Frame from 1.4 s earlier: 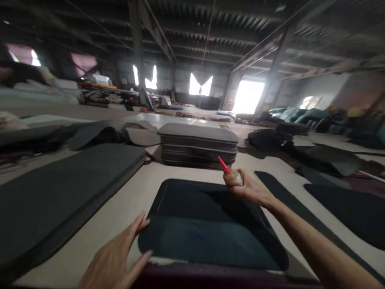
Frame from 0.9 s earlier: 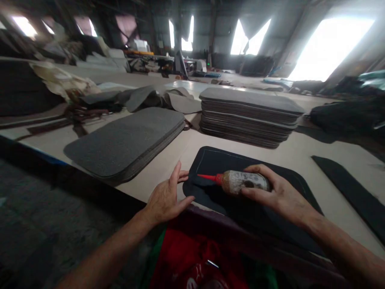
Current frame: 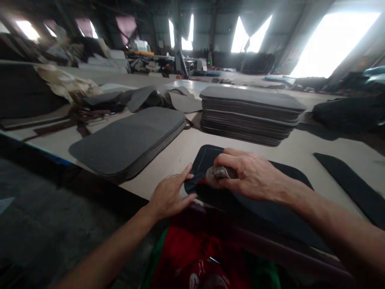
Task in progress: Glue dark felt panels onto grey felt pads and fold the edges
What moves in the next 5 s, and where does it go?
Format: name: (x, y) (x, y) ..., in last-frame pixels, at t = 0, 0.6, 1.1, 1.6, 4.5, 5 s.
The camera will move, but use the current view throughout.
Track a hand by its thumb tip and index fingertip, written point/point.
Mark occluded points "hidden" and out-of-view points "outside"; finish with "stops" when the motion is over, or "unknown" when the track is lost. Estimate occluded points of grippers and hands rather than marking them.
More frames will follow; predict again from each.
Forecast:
glue bottle with red nozzle: (218, 175) (211, 174) (250, 183) (329, 209) hidden hidden
left hand: (193, 195)/(191, 164) (193, 193)/(189, 163) (193, 193)/(190, 164) (193, 191)/(190, 163) (113, 168)/(115, 173) (108, 167)/(112, 170)
right hand: (217, 178)/(220, 174) (211, 180)/(213, 172) (254, 189)/(252, 179) (343, 217)/(333, 206) unknown

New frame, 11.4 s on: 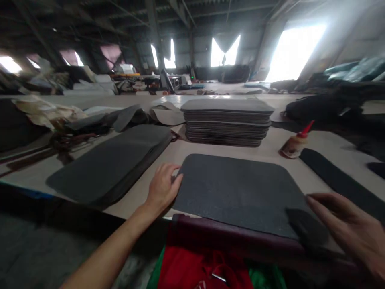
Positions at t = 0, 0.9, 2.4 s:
grey felt pad: (241, 191) (230, 189) (247, 179)
left hand: (181, 174)/(181, 168) (212, 186)/(209, 172) (168, 175)/(180, 175)
right hand: (304, 197)/(302, 199) (267, 177)/(273, 167) unknown

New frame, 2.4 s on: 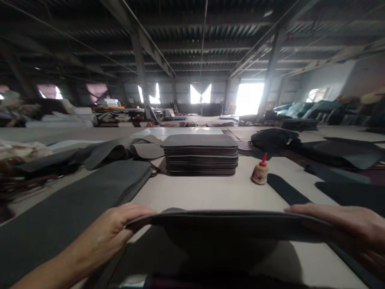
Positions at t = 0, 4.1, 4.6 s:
grey felt pad: (223, 216) (202, 140) (202, 140)
dark felt panel: (358, 197) (358, 197) (217, 230)

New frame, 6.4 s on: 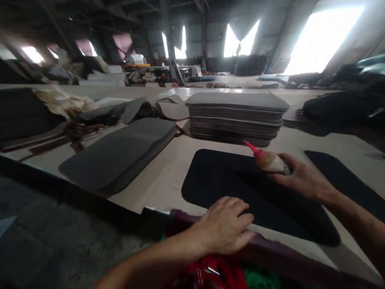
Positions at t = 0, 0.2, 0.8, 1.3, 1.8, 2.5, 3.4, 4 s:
glue bottle with red nozzle: (269, 162) (246, 173) (221, 182) (217, 183) (214, 155) (234, 142) (340, 169) outside
left hand: (256, 235)/(252, 219) (257, 237)/(253, 220) (255, 233)/(254, 219) (254, 232)/(254, 220) (256, 236)/(252, 221) (255, 234)/(253, 221) (249, 227)/(254, 217) (250, 225)/(253, 217)
right hand: (270, 173)/(272, 161) (248, 187)/(251, 166) (221, 189)/(223, 173) (218, 189)/(217, 176) (213, 161)/(215, 152) (233, 147)/(237, 139) (337, 172)/(347, 166) outside

